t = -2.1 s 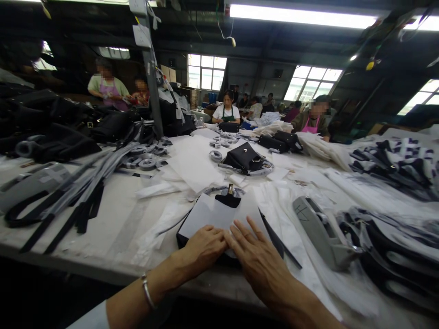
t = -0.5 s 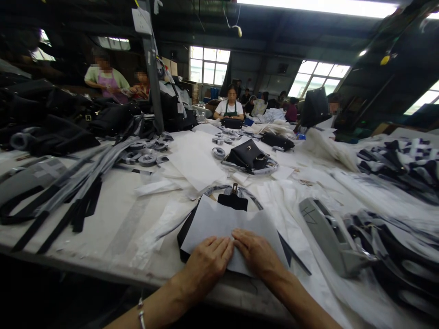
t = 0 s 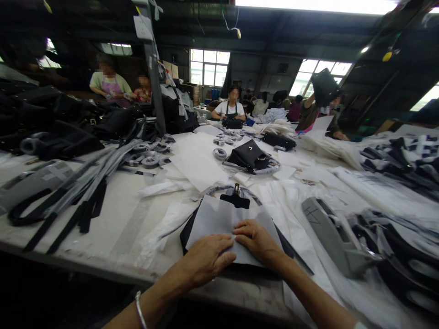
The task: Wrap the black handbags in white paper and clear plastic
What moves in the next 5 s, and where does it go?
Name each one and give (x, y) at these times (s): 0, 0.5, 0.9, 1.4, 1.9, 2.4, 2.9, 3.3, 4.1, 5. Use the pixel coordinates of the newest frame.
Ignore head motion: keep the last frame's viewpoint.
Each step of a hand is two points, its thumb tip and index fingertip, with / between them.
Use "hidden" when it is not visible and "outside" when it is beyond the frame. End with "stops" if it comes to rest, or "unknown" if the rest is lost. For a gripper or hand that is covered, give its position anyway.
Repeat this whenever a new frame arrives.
large white tissue paper sheet: (232, 228) (234, 229) (233, 232) (232, 233) (233, 236) (231, 237) (233, 242) (234, 241) (234, 247) (237, 244)
left hand: (234, 257)/(237, 243) (237, 249)/(234, 248) (228, 239)/(232, 234) (230, 239)/(236, 224) (231, 219)/(228, 218) (230, 216)/(226, 217) (225, 210)/(224, 208) (222, 212)/(223, 199) (226, 223)/(234, 228) (218, 249)/(244, 243)
right hand: (237, 237)/(232, 234) (238, 237)/(234, 242) (234, 240)/(230, 240) (237, 218)/(233, 222) (237, 218)/(234, 224) (239, 222)/(235, 223) (238, 212)/(239, 213) (245, 204)/(253, 193) (234, 221)/(238, 224) (239, 225)/(234, 220)

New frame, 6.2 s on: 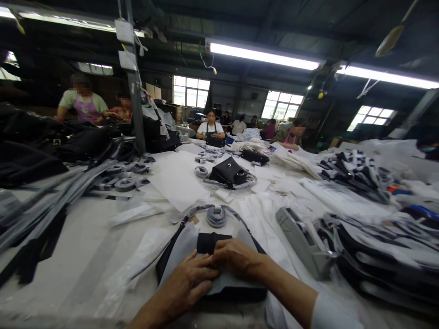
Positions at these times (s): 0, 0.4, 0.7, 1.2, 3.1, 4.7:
left hand: (209, 289)/(223, 279) (204, 286)/(221, 274) (213, 268)/(222, 247) (214, 272)/(226, 252) unknown
right hand: (217, 265)/(212, 270) (215, 264)/(214, 263) (218, 262)/(214, 260) (229, 245)/(232, 243) (261, 201)/(263, 202) (267, 224)/(269, 223)

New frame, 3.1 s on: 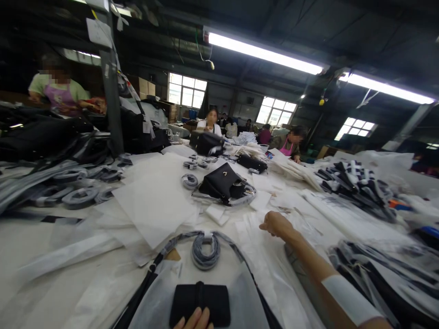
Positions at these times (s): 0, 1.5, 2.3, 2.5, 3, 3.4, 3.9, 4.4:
black handbag: hidden outside outside outside outside (181, 300) (177, 263) (176, 259)
large white tissue paper sheet: hidden outside outside outside outside (185, 246) (148, 240) (142, 244)
clear plastic strip: hidden (288, 287) outside (228, 299) (229, 322) outside (228, 297) (210, 280)
right hand: (264, 223)/(266, 225) (284, 280)/(286, 276) outside outside outside outside (246, 299)/(240, 262) (216, 291)/(211, 284)

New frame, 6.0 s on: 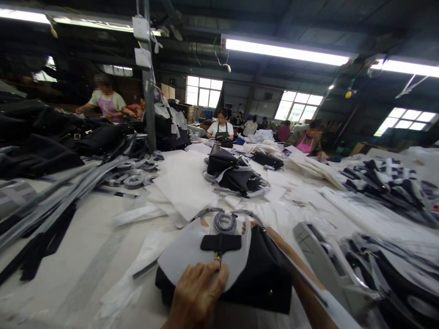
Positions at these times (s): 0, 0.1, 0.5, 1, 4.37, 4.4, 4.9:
black handbag: (225, 265) (225, 276) (228, 279) (228, 280) (223, 278) (223, 278) (230, 289)
large white tissue paper sheet: (206, 256) (220, 269) (225, 280) (225, 280) (227, 263) (227, 262) (230, 277)
folded white paper rectangle: hidden hidden hidden hidden (266, 308) outside (231, 277)
left hand: (213, 282)/(227, 268) (221, 295)/(233, 282) (230, 305)/(236, 294) (230, 307)/(237, 294) unknown

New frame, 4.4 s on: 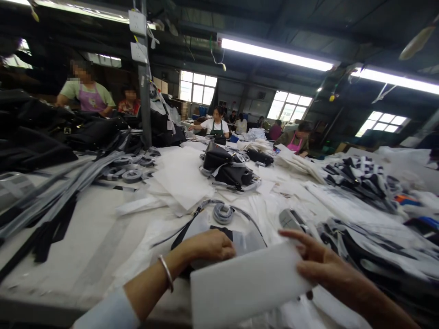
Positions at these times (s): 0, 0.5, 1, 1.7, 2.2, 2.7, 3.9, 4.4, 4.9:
black handbag: (219, 251) (226, 260) (220, 254) (220, 254) (220, 254) (220, 254) (220, 252) (224, 256) (223, 258)
large white tissue paper sheet: (223, 239) (226, 251) (220, 252) (220, 249) (218, 249) (217, 249) (216, 249) (222, 251) (221, 252)
clear plastic strip: hidden hidden hidden (235, 238) (236, 242) (237, 246) (238, 247) (254, 247) (245, 263)
folded white paper rectangle: (250, 285) (226, 250) (204, 316) (216, 252) (221, 255) (224, 264) (225, 264) (229, 264) (227, 271)
left hand: (232, 254)/(227, 264) (237, 238)/(232, 242) (236, 248)/(233, 251) (232, 240)/(230, 242) unknown
right hand: (297, 263)/(279, 235) (253, 240)/(256, 240) (226, 315)/(220, 274) (247, 260)/(243, 268) (241, 263)/(224, 249) (253, 273)/(241, 245) (244, 254)/(239, 258) (264, 252)/(256, 246) (258, 291)/(244, 281)

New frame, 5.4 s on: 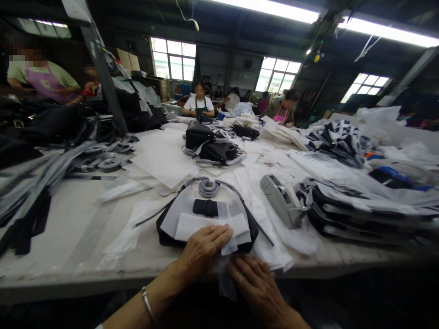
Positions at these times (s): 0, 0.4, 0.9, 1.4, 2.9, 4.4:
clear plastic strip: (226, 233) (228, 225) (227, 226) (228, 228) (226, 218) (229, 223)
left hand: (218, 245)/(234, 233) (218, 244)/(233, 229) (219, 244)/(229, 233) (229, 256)/(230, 245) (227, 243)/(233, 239) (228, 248)/(236, 240)
right hand: (243, 283)/(229, 272) (252, 266)/(240, 269) (241, 257)/(230, 259) (238, 237)/(235, 246) (231, 225)/(234, 231) (313, 209)/(319, 218)

